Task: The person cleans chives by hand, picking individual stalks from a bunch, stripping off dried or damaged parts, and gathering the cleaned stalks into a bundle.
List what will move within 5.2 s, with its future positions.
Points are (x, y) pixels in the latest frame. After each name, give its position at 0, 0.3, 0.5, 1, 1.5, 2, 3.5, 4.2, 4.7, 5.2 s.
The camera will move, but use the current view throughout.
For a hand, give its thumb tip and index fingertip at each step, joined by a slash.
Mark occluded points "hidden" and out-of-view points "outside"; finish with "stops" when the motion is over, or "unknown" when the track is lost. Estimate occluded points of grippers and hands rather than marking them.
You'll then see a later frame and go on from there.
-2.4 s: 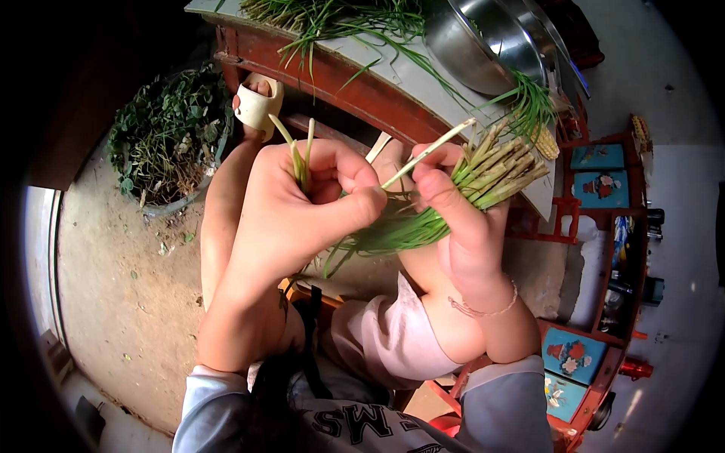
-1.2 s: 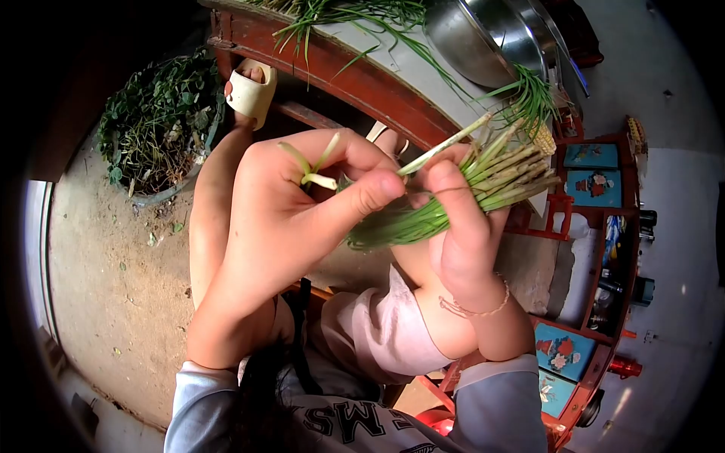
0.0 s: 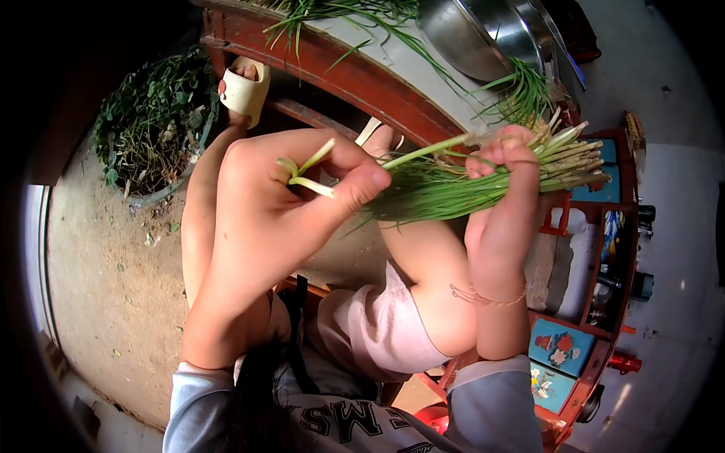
large bunch of chives with brown ends: (487, 187) (483, 186) (486, 184) (480, 197) (498, 210) (484, 205) (467, 233) (479, 207) (465, 192) (452, 195)
small bundle of cleaned chives: (297, 177) (271, 166) (244, 155) (270, 160) (300, 181) (255, 169) (305, 166) (367, 190) (307, 144) (210, 166)
single chive stalk: (397, 162) (372, 149) (353, 132) (377, 145) (418, 185) (423, 186) (393, 217) (415, 184) hidden hidden
left hand: (380, 179)/(370, 178) (355, 164)/(345, 165) (335, 143)/(326, 149) (356, 149)/(357, 165) (397, 180)/(410, 160) (359, 154)/(370, 126) (324, 128)/(336, 131) (409, 235)/(443, 183) (306, 72)/(345, 139) (166, 65)/(150, 84)
right hand: (508, 143)/(508, 138) (505, 142)/(507, 141) (507, 138)/(508, 140) (461, 157)/(461, 147) (429, 193)/(446, 176) (413, 203)/(430, 178) (387, 229)/(396, 224) (421, 204)/(431, 186) (456, 139)/(445, 134) (454, 139)/(448, 139)

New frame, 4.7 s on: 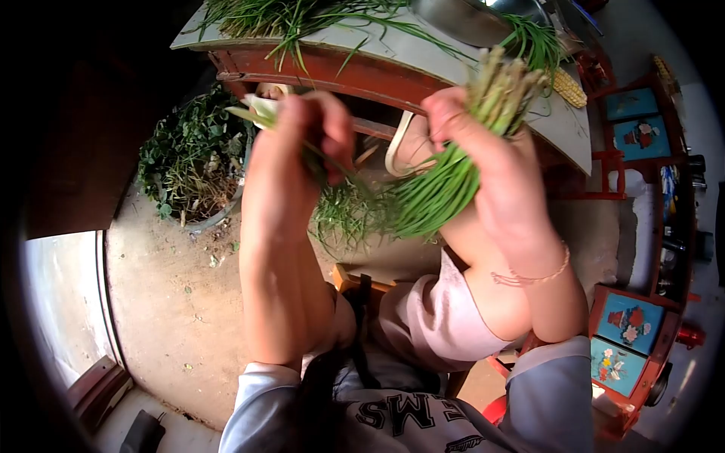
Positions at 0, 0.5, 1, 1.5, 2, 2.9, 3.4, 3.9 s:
large bunch of chives with brown ends: (467, 161) (472, 168) (430, 182) (424, 175) (423, 182) (486, 158) (435, 173) (444, 167)
small bundle of cleaned chives: (304, 149) (238, 185) (248, 182) (308, 140) (259, 139) (190, 175) (254, 141) (296, 145)
single chive stalk: hidden hidden hidden hidden (370, 145) (271, 95) (367, 157) (382, 136)
left hand: (286, 90)/(337, 137) (177, 116)/(168, 134) (158, 128)/(165, 156) (379, 128)/(367, 126) (332, 116)/(344, 112) (156, 133)/(171, 117) (320, 116)/(333, 116) (379, 150)/(373, 147)
right hand: (440, 108)/(433, 107) (459, 110)/(456, 113) (400, 164)/(395, 156) (386, 197)/(384, 152) (392, 177)/(375, 143) (462, 122)/(472, 112) (391, 167)/(389, 148) (393, 157)/(395, 148)

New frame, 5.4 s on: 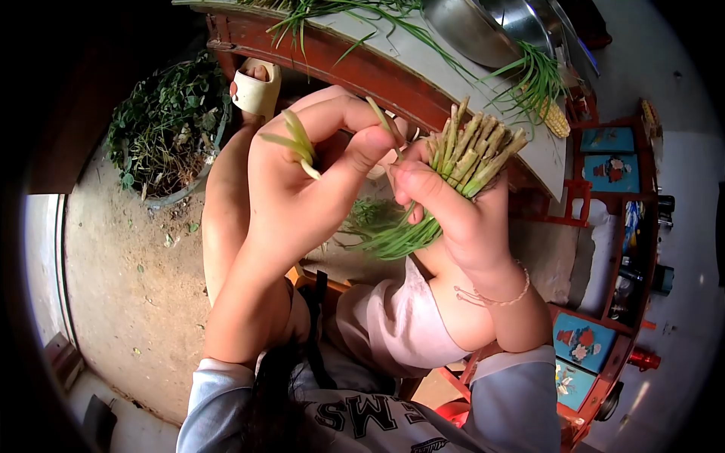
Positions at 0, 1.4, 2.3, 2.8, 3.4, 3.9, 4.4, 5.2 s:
large bunch of chives with brown ends: (455, 188) (456, 192) (453, 190) (460, 194) (467, 198) (455, 198) (445, 201) (453, 205)
small bundle of cleaned chives: (302, 149) (299, 135) (326, 152) (305, 137) (274, 121) (282, 127) (280, 128) (279, 113)
single chive stalk: (397, 149) (403, 151) (395, 161) (395, 156) (413, 157) (400, 169) (390, 175) (401, 171)
left hand: (394, 136)/(378, 141) (396, 143)/(385, 138) (364, 109)/(366, 139) (394, 147)/(383, 149) (344, 103)/(356, 109) (362, 109)/(356, 139) (381, 133)/(375, 121) (351, 112)/(352, 109)
right hand: (402, 171)/(403, 177) (407, 173)/(407, 183) (411, 183)/(409, 187) (420, 180)/(415, 189) (433, 181)/(427, 193) (412, 188)/(411, 196) (404, 190)/(402, 196) (417, 193)/(421, 209)

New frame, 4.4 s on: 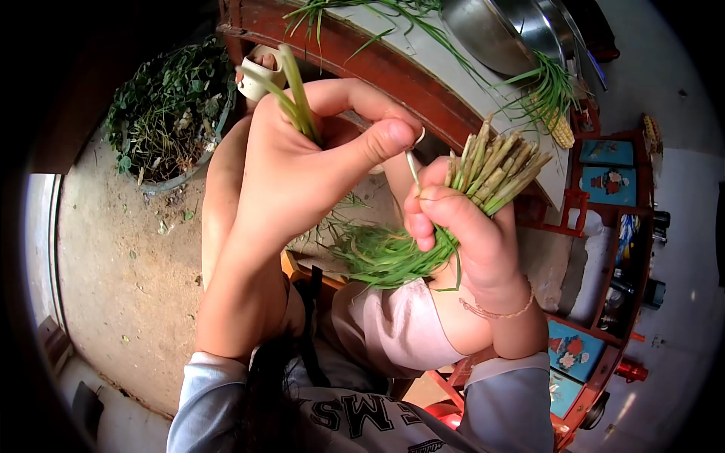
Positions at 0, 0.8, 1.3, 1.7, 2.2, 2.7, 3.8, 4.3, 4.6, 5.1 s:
large bunch of chives with brown ends: (468, 206) (474, 211) (473, 208) (468, 195) (461, 185) (474, 187) (395, 172) (396, 186) (418, 187) (443, 195)
small bundle of cleaned chives: (301, 116) (298, 101) (285, 103) (350, 132) (348, 113) (261, 132) (259, 154) (256, 141) (262, 138) (264, 136)
single chive stalk: (415, 176) (424, 173) (422, 175) (418, 154) (398, 159) hidden hidden hidden hidden hidden
left hand: (410, 131)/(403, 118) (375, 107)/(375, 103) (374, 88)/(380, 99) (428, 120)/(447, 126) (388, 86)/(439, 105) (196, 51)/(199, 55) (205, 49)/(188, 45) (200, 57)/(181, 65) (202, 59)/(183, 67) (197, 57)/(181, 71)
right hand: (427, 191)/(424, 198) (440, 196)/(441, 212) (438, 196)/(442, 210) (427, 179)/(415, 179) (416, 162)/(407, 148) (464, 142)/(460, 157) (346, 173)/(342, 160) (354, 174)/(356, 166) (371, 180)/(372, 170) (403, 186)/(400, 184)

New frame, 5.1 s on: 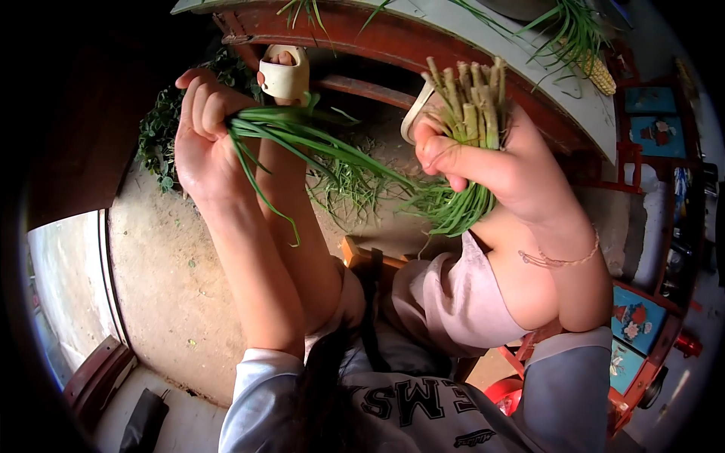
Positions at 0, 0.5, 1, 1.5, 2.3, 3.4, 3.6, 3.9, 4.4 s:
large bunch of chives with brown ends: (476, 153) (504, 150) (478, 147) (500, 141) (515, 129) (530, 127) (543, 130) (553, 129) (497, 139)
small bundle of cleaned chives: (278, 127) (225, 89) (338, 96) (239, 83) (254, 81) (240, 87) (217, 86) (180, 105) (319, 94)
single chive stalk: hidden hidden hidden (410, 90) (420, 72) (380, 58) (347, 62) (287, 74) (428, 101)
left hand: (190, 74)/(176, 91) (308, 42)/(311, 41) (441, 109)/(432, 101) (331, 47)/(337, 45) (347, 47)/(345, 49) (324, 46)/(336, 39) (297, 47)/(312, 35) (228, 48)/(244, 27) (436, 97)/(439, 81)
right hand: (427, 148)/(425, 147) (461, 143)/(436, 104) (430, 167)/(417, 122) (462, 118)/(442, 104) (478, 94)/(468, 84) (551, 64)/(531, 61) (578, 64)/(564, 60) (583, 63)/(570, 59) (438, 119)/(437, 109)

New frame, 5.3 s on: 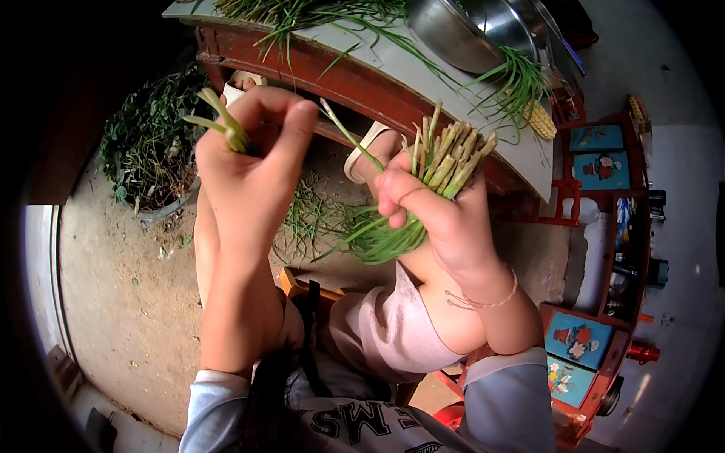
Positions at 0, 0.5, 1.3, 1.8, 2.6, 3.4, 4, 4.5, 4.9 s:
large bunch of chives with brown ends: (431, 195) (434, 198) (434, 199) (434, 197) (442, 202) (431, 193) (435, 196) (422, 198) (418, 205)
small bundle of cleaned chives: (233, 134) (227, 122) (306, 169) (282, 162) (234, 138) (295, 157) (194, 127) (273, 152) (235, 143)
single chive stalk: (369, 156) (378, 150) (374, 162) (371, 151) (378, 161) (374, 154) (380, 156) (371, 165) (362, 178)
left hand: (305, 106)/(302, 116) (313, 112)/(304, 119) (360, 142)/(367, 163) (366, 145)/(364, 143) (293, 105)/(297, 121) (364, 137)/(356, 146) (244, 84)/(251, 86) (354, 131)/(352, 134) (283, 96)/(311, 132)
right hand: (389, 175)/(387, 183) (397, 174)/(389, 185) (387, 177)/(386, 184) (397, 172)/(391, 184) (404, 175)/(393, 190) (392, 166)/(386, 187) (405, 166)/(398, 187) (392, 168)/(387, 192) (391, 179)/(391, 205)

